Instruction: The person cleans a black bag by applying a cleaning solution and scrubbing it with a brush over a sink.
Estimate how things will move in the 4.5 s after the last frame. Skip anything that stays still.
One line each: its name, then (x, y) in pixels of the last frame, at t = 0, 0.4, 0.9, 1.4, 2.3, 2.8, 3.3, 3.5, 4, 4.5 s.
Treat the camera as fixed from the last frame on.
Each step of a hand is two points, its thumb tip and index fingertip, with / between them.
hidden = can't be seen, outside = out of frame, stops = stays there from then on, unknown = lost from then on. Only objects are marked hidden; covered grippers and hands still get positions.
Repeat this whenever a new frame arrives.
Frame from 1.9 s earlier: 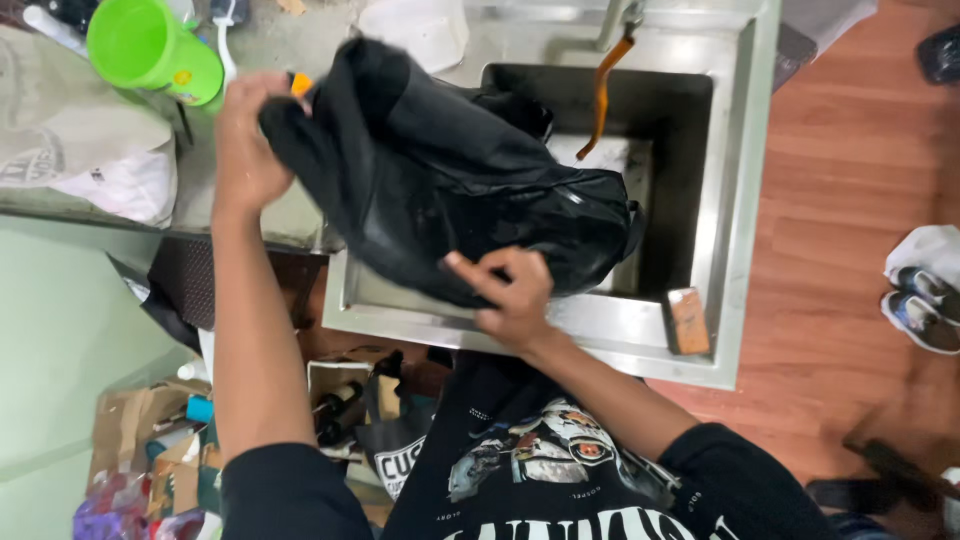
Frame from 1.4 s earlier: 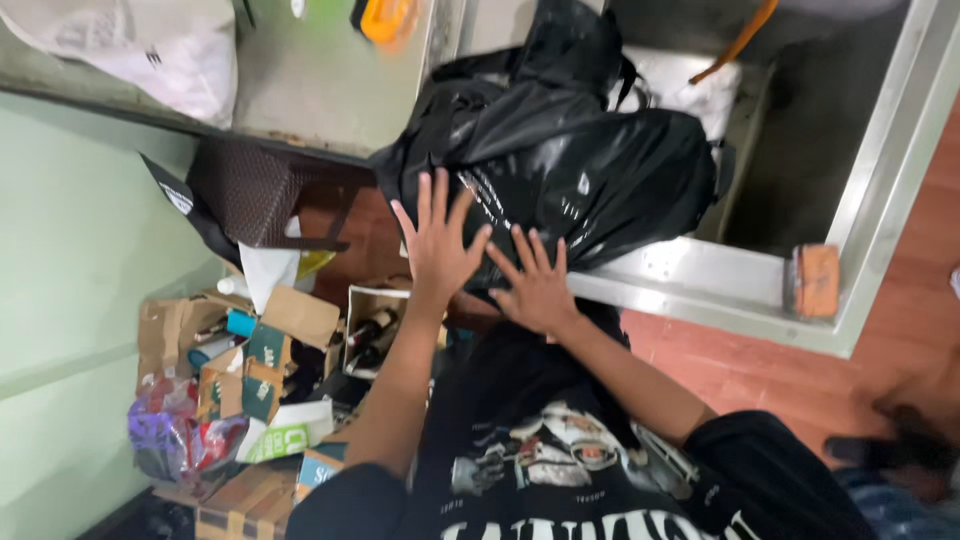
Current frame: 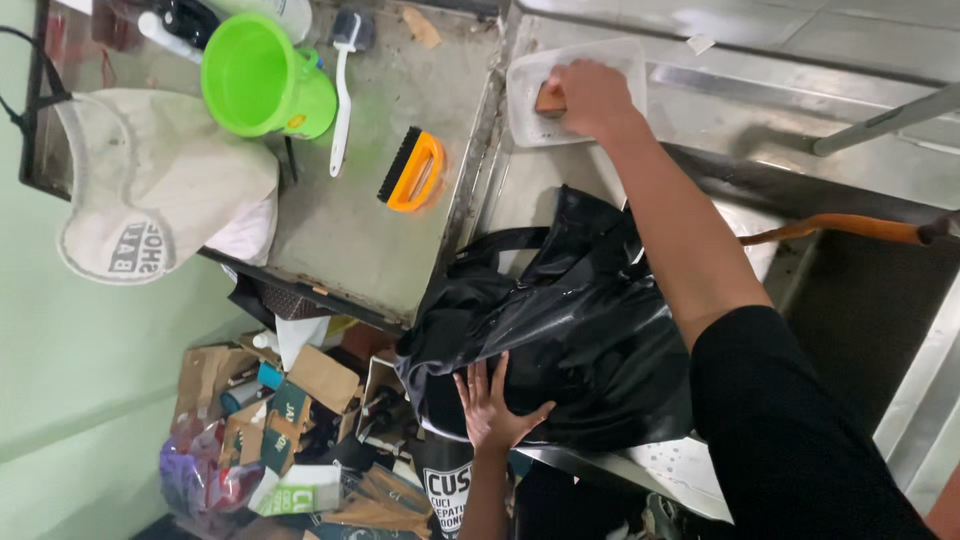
small wooden scrub brush: (552, 98) (598, 187) (606, 381) (531, 424) (481, 439) (521, 366) (583, 343) (446, 391) (512, 368) (488, 370)
left hand: (552, 403)/(504, 353) (547, 424)/(501, 370) (516, 440)/(496, 359) (501, 448)/(491, 362) (483, 433)/(482, 353) (488, 439)/(441, 357) (486, 435)/(439, 359) (477, 443)/(437, 359) (478, 446)/(437, 361) (421, 396)/(433, 357)
right hand: (571, 113)/(552, 87) (601, 201)/(594, 152) (603, 381)/(612, 355) (525, 412)/(526, 398) (472, 439)/(475, 422) (519, 360)/(521, 346) (577, 327)/(584, 314) (438, 388)/(444, 386) (512, 355)/(506, 338) (485, 356)/(492, 356)

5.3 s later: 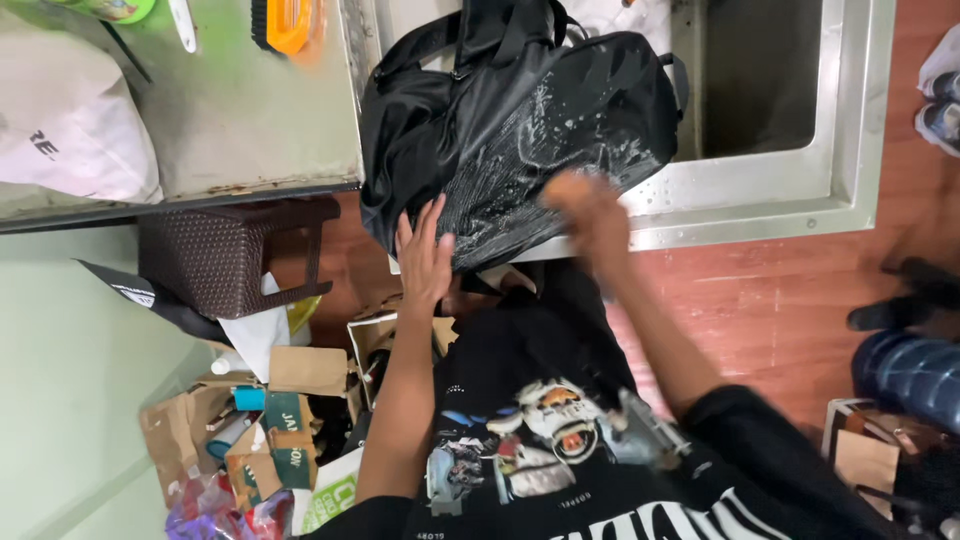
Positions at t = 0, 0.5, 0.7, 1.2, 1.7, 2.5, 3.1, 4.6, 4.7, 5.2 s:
small wooden scrub brush: (564, 192) (575, 144) (519, 166) (421, 168) (497, 80) (516, 106) (612, 145) (733, 87) (745, 110) (766, 213)
left hand: (451, 235)/(441, 197) (427, 240)/(426, 206) (450, 241)/(437, 209) (420, 215)/(369, 184) (422, 218)/(374, 179) (429, 220)/(376, 176) (471, 232)/(377, 180) (324, 190)/(329, 196) (309, 192)/(318, 200) (241, 158)/(258, 179)
right hand: (564, 210)/(551, 191) (577, 173)/(593, 144) (514, 179)/(507, 197) (414, 189)/(414, 166) (503, 112)/(503, 93) (511, 133)/(508, 121) (613, 190)/(611, 154) (683, 103)/(702, 104) (694, 124)/(715, 117) (705, 214)/(749, 196)

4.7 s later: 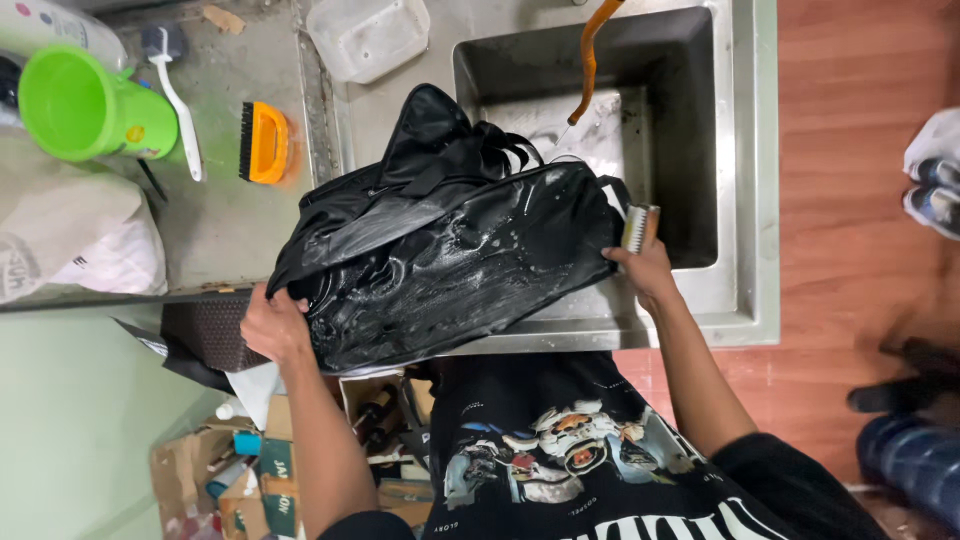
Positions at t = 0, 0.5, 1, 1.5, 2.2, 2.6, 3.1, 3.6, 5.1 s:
black bag: (447, 245) (423, 258) (423, 255) (419, 264) stops
small wooden scrub brush: (641, 229) (648, 326) (569, 310) (465, 325) (509, 336) (473, 364) (499, 337) (521, 255) (525, 280)
left hand: (272, 288)/(279, 295) (212, 269)/(226, 283) (393, 325)/(359, 299) (462, 347)/(440, 281) (464, 352)/(438, 278) (453, 360)/(435, 285) (454, 356)/(421, 277) (459, 352)/(401, 271) (459, 350)/(403, 272)
right hand: (593, 242)/(621, 230) (601, 322)/(634, 310) (554, 332)/(587, 321) (459, 341)/(463, 311) (495, 348)/(501, 329) (466, 375)/(460, 359) (489, 354)/(505, 348) (493, 261)/(515, 242) (515, 289)/(517, 271)

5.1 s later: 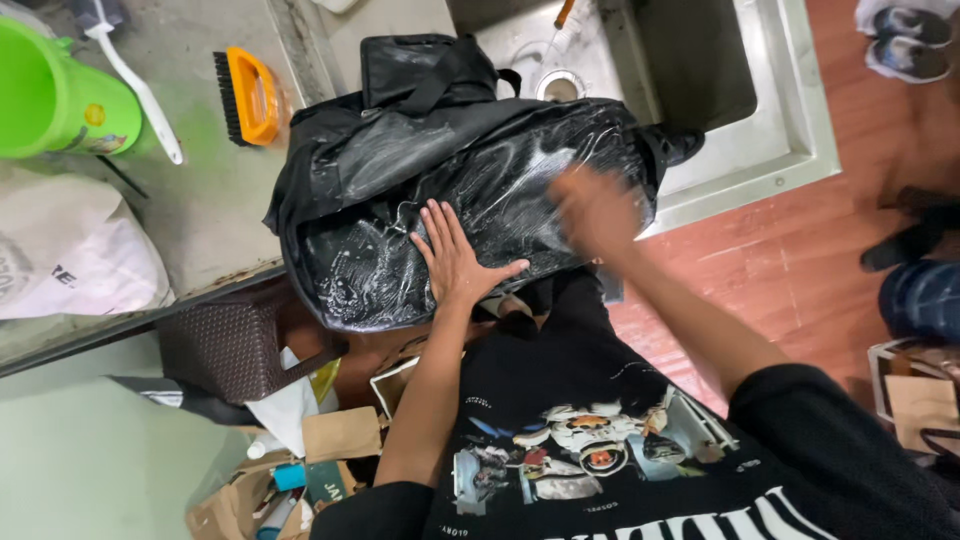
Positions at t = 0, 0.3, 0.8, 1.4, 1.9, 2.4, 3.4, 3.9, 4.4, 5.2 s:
black bag: (465, 187) (459, 185) (458, 185) (456, 184) (447, 183) (455, 196) (428, 198) (429, 197) (405, 205) (404, 206)
small wooden scrub brush: (570, 187) (575, 201) (641, 176) (588, 222) (532, 228) outside (258, 212) (325, 270) (313, 237) (335, 212)
left hand: (527, 271)/(445, 204) (525, 271)/(444, 202) (525, 267)/(444, 200) (523, 268)/(444, 201) (504, 246)/(447, 201) (484, 231)/(427, 202) (336, 286)/(308, 301) (431, 319)/(395, 271) (375, 315)/(363, 290) (359, 314)/(365, 294)
right hand: (562, 200)/(560, 181) (558, 222)/(558, 193) (624, 199)/(627, 166) (564, 241)/(586, 213) (533, 245)/(513, 214) outside (286, 223)/(231, 201) (340, 286)/(339, 274) (336, 250)/(336, 247) (360, 226)/(345, 221)

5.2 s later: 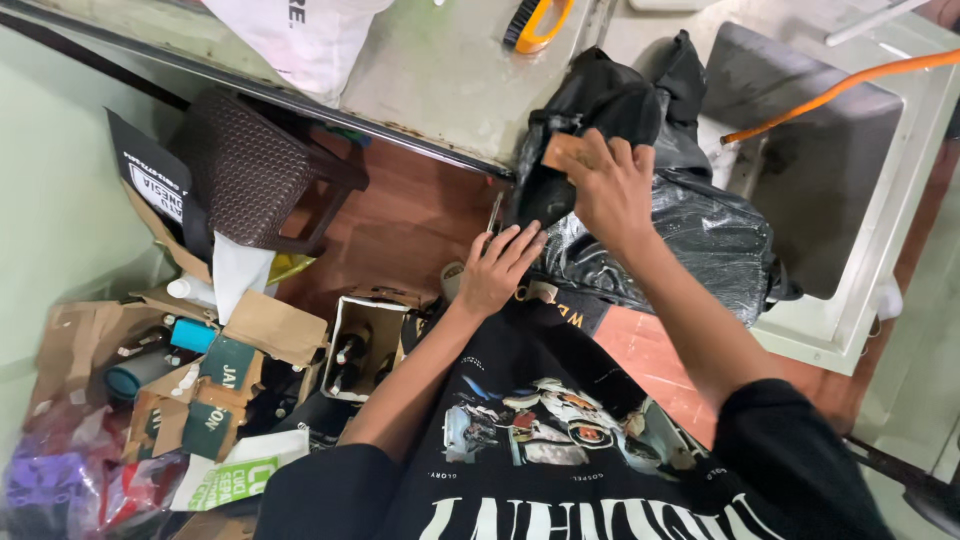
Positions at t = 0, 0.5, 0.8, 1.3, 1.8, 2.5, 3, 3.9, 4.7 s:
black bag: (653, 195) (654, 189) (652, 194) (658, 202) (669, 211) (665, 213) (676, 218) (676, 224) (665, 224)
small wooden scrub brush: (567, 154) (540, 211) (598, 165) (586, 160) (620, 147) (616, 181) (569, 209) (661, 192) (783, 318)
left hand: (521, 247)/(546, 235) (523, 250)/(516, 276) (532, 247)/(523, 262) (537, 230)/(538, 243) (543, 249)/(565, 233) (550, 256)/(569, 239) (554, 261)/(567, 250) (554, 263)/(577, 246) (532, 253)/(563, 232)
right hand: (577, 179)/(567, 167) (569, 212)/(566, 209) (599, 186)/(592, 180) (585, 187)/(584, 167) (615, 161)/(622, 148) (606, 199)/(614, 181) (575, 226)/(574, 214) (646, 212)/(657, 197) (759, 319)/(785, 326)

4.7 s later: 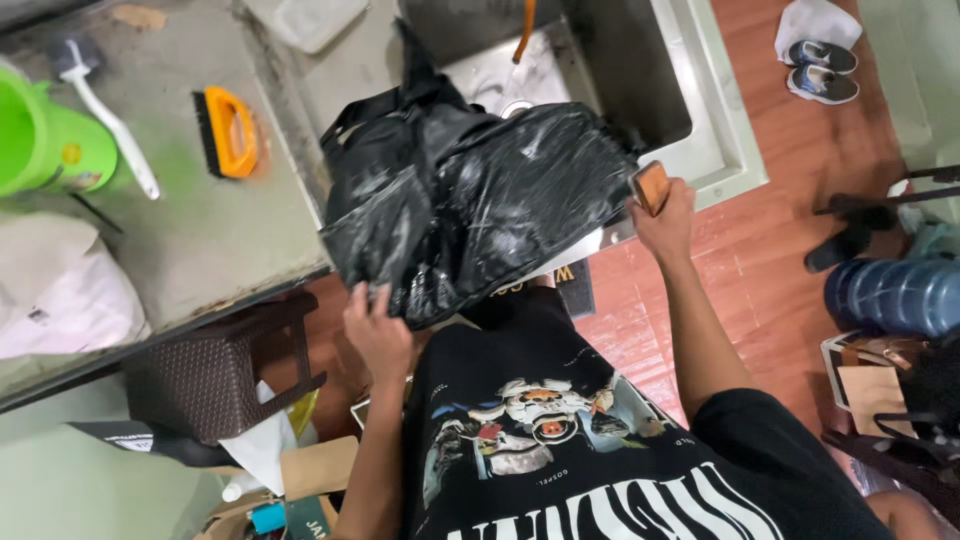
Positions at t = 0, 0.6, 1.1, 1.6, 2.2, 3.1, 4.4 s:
black bag: (473, 202) (496, 185) (567, 151) (620, 113) (605, 104) (567, 124) (638, 61)
small wooden scrub brush: (651, 187) (676, 165) (743, 121) (676, 179) (613, 218) (612, 257) (790, 20)
left hand: (383, 314)/(384, 284) (378, 318)/(368, 330) (462, 220)/(437, 227) (578, 121)/(525, 79) (568, 143)/(564, 153) (495, 154)/(495, 167) (553, 95)/(554, 60)
right hand: (632, 204)/(660, 192) (645, 174)/(656, 163) (698, 135)/(714, 124) (645, 176)/(663, 173) (596, 216)/(601, 196) (623, 258)/(612, 228) (734, 40)/(764, 19)

